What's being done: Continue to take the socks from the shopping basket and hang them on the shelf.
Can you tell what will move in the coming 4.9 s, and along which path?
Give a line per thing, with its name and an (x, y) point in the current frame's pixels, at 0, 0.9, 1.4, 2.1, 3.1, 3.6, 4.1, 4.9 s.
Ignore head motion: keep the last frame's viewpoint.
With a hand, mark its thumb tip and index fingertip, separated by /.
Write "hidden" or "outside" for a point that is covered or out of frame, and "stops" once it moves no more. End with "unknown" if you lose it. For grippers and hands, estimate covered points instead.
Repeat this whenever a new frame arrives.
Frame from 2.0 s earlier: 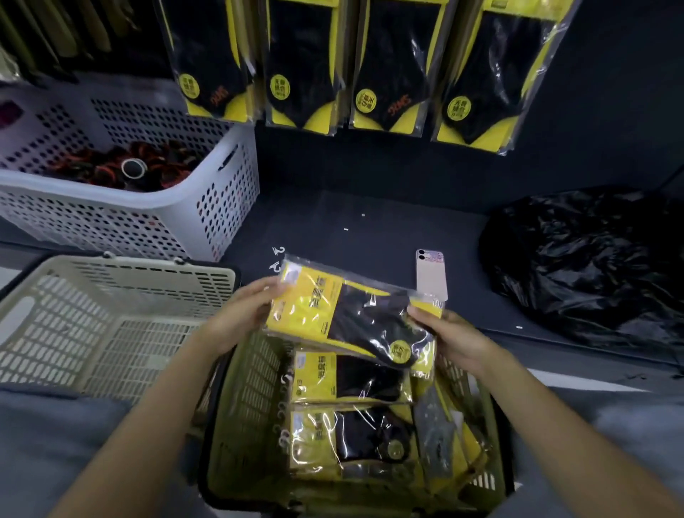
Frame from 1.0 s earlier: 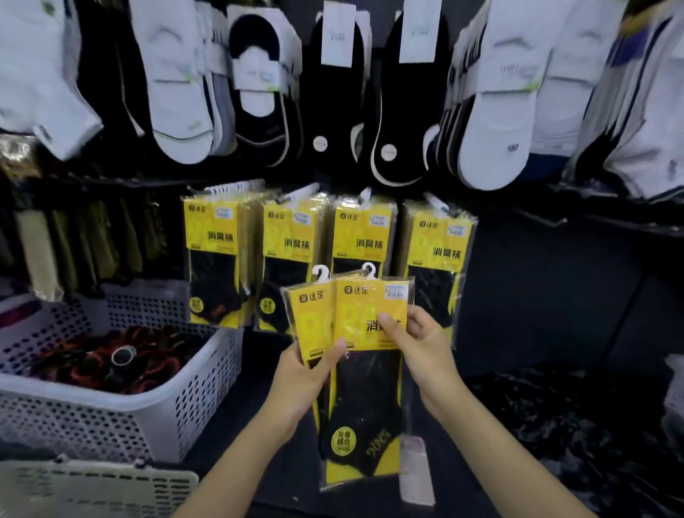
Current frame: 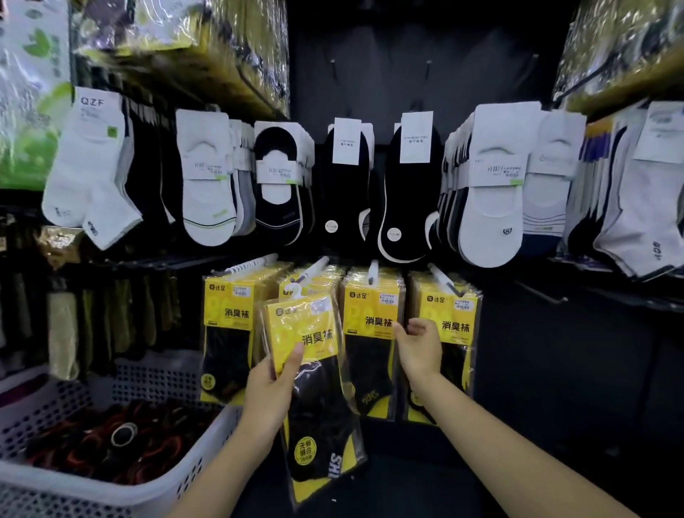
black sock pack with white lettering: (313, 397) (488, 384) (449, 362) (435, 317) hidden hidden hidden hidden
black sock pack with olive logo: hidden (391, 396) (403, 392) (488, 391) (431, 419) stops
left hand: (300, 342)/(302, 354) (364, 338)/(374, 351) (380, 340)/(388, 348) (452, 342)/(443, 327) outside outside outside outside/(389, 510)
right hand: (395, 319)/(407, 318) (498, 321)/(497, 316) (472, 327)/(487, 327) (488, 316)/(482, 315) outside outside outside (448, 500)/(445, 479)

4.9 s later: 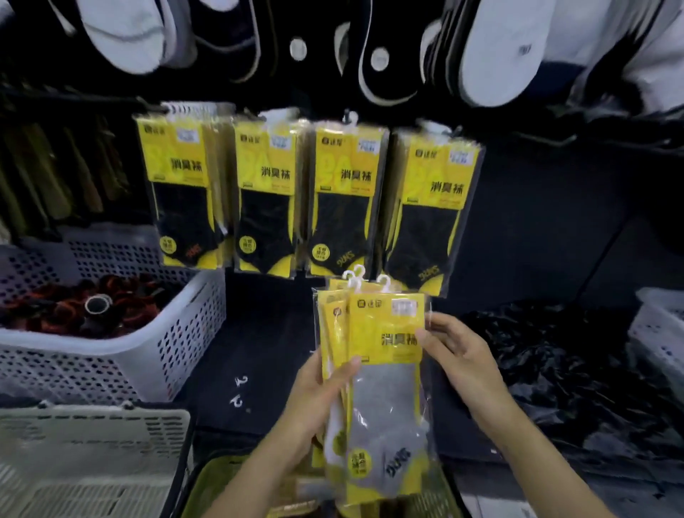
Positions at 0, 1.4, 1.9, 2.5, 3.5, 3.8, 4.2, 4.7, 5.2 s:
grey sock pack: (385, 395) outside outside outside hidden hidden hidden hidden hidden
white sock pack with green logo: hidden (502, 190) (549, 214) (584, 230) (603, 137) (603, 137) (603, 137) hidden hidden
black sock pack with red logo: hidden hidden hidden (609, 136) outside outside outside outside outside
plain white sock pack: hidden hidden hidden hidden hidden (457, 241) (458, 242) (465, 249) (512, 272)
black sock pack with olive logo: hidden hidden hidden hidden hidden (436, 145) (421, 156) (421, 158) (453, 209)
left hand: (360, 359)/(358, 345) (440, 177)/(424, 174) (486, 192)/(464, 192) (448, 167)/(442, 173) (474, 203)/(462, 204) (437, 194)/(438, 200) (441, 197)/(439, 198) (446, 200)/(442, 199) (461, 201)/(472, 211)
right hand: (415, 333)/(414, 318) (564, 201)/(570, 205) (523, 182)/(516, 175) (587, 174)/(588, 170) (506, 202)/(501, 201) (567, 218)/(556, 223) (585, 176)/(585, 177) (566, 207)/(573, 209) (529, 213)/(522, 216)

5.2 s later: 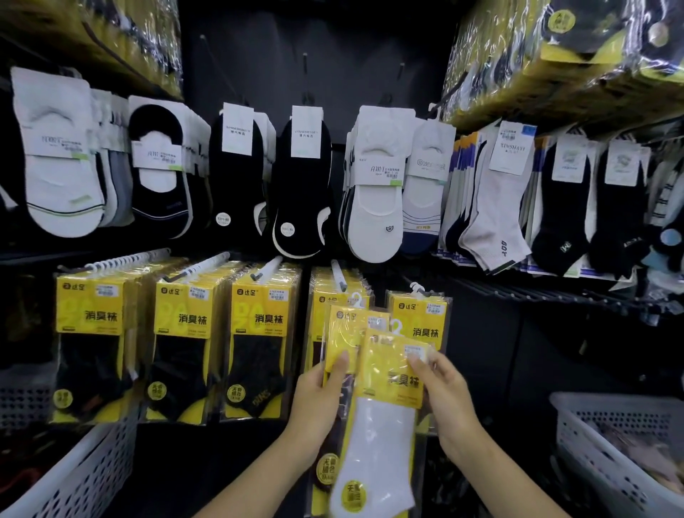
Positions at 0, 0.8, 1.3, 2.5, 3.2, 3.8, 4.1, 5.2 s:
plain white sock pack: (382, 425) (423, 372) (421, 333) (421, 333) (421, 333) hidden hidden hidden
black sock pack with olive logo: (342, 358) (332, 390) (374, 413) (405, 440) (433, 382) (410, 342) (397, 328) (386, 349)
left hand: (347, 351)/(358, 359) (324, 336)/(333, 348) (361, 357)/(372, 354) (412, 363)/(417, 359) (414, 342)/(408, 329) (415, 367)/(378, 335) (398, 327)/(369, 313) outside
right hand: (408, 355)/(404, 357) (436, 314)/(437, 313) (417, 348)/(410, 353) (418, 350)/(414, 353) (450, 305)/(458, 306) (422, 341)/(420, 356) (408, 321)/(405, 341) outside

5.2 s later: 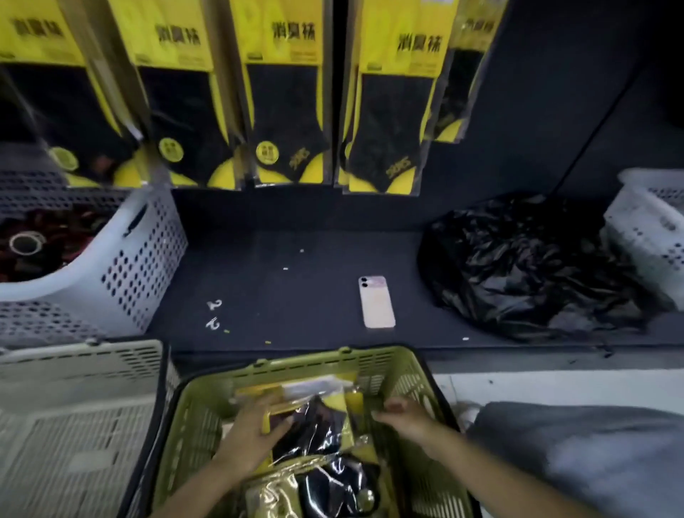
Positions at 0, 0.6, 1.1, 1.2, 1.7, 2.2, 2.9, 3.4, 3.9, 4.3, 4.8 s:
black sock pack with red logo: (318, 489) (307, 508) (331, 494) (324, 472) (292, 447) (296, 435) (348, 254) (384, 226) hidden hidden hidden
black sock pack with red logo: hidden hidden hidden hidden hidden hidden hidden (274, 173) (399, 124) (422, 48) (457, 82)
left hand: (290, 421)/(281, 394) (269, 511)/(265, 501) (274, 504)/(270, 508) (267, 473)/(261, 484) (258, 476)/(256, 475) (260, 438)/(260, 469) (275, 241)/(199, 251) (339, 203)/(328, 202) (356, 64)/(346, 82) outside/(347, 38) (408, 23)/(390, 37)
right hand: (370, 414)/(380, 408) (343, 483)/(366, 444) (374, 463)/(369, 448) (369, 450)/(366, 442) (319, 438)/(343, 427) (329, 426)/(348, 403) (403, 278)/(401, 260) (440, 205)/(437, 168) (617, 68)/(592, 66) (583, 21)/(572, 17) (561, 72)/(550, 76)

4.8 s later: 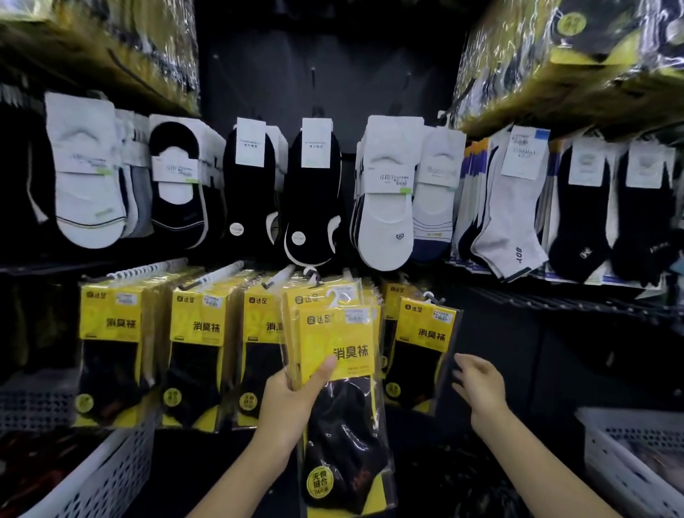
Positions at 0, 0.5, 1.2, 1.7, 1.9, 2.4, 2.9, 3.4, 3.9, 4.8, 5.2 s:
black sock pack with red logo: (344, 411) (383, 430) (440, 392) (427, 342) (427, 342) (427, 342) hidden hidden hidden hidden hidden
black sock pack with red logo: hidden (335, 346) (334, 411) (350, 432) (366, 441) (445, 395) (436, 380) hidden hidden hidden hidden
white sock pack with green logo: hidden hidden (295, 338) (321, 343) (336, 349) (330, 392) (345, 392) (409, 406) (432, 388) (405, 340) (413, 341)
left hand: (332, 357)/(328, 355) (348, 361)/(351, 391) (324, 356)/(324, 374) (351, 379)/(352, 379) (368, 386)/(369, 388) (321, 351)/(304, 391) (336, 353)/(320, 391) (408, 371)/(417, 384) (416, 372)/(397, 350) (400, 354)/(382, 345) outside
right hand: (456, 356)/(452, 356) (405, 358)/(402, 348) (451, 325)/(445, 322) (424, 349)/(412, 352) (406, 358)/(397, 352) (466, 323)/(461, 316) (448, 325)/(457, 330) (431, 340)/(419, 342) (445, 331)/(440, 337) (438, 370)/(438, 375) outside

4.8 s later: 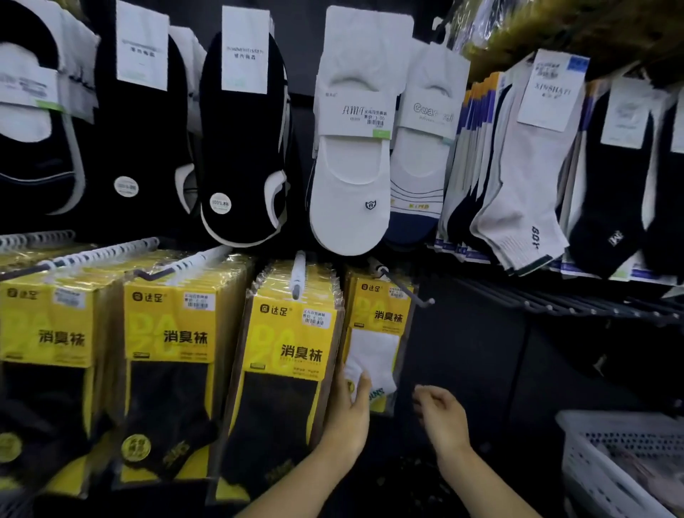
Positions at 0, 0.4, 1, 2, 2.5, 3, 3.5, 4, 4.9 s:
grey sock pack: hidden hidden hidden outside outside outside (391, 478) (420, 432) (415, 327)
plain black sock pack: hidden hidden hidden hidden hidden hidden (260, 492) (258, 456) (400, 500)
plain black sock pack: hidden hidden hidden hidden hidden outside (198, 383) (195, 357) (304, 489)
left hand: (365, 369)/(343, 353) outside outside outside outside outside (240, 416)/(255, 392) (233, 383)/(240, 367) (295, 419)/(316, 416)
right hand: (414, 386)/(413, 392) outside outside outside outside outside (446, 412)/(432, 405) (449, 366)/(443, 363) (434, 391)/(419, 376)

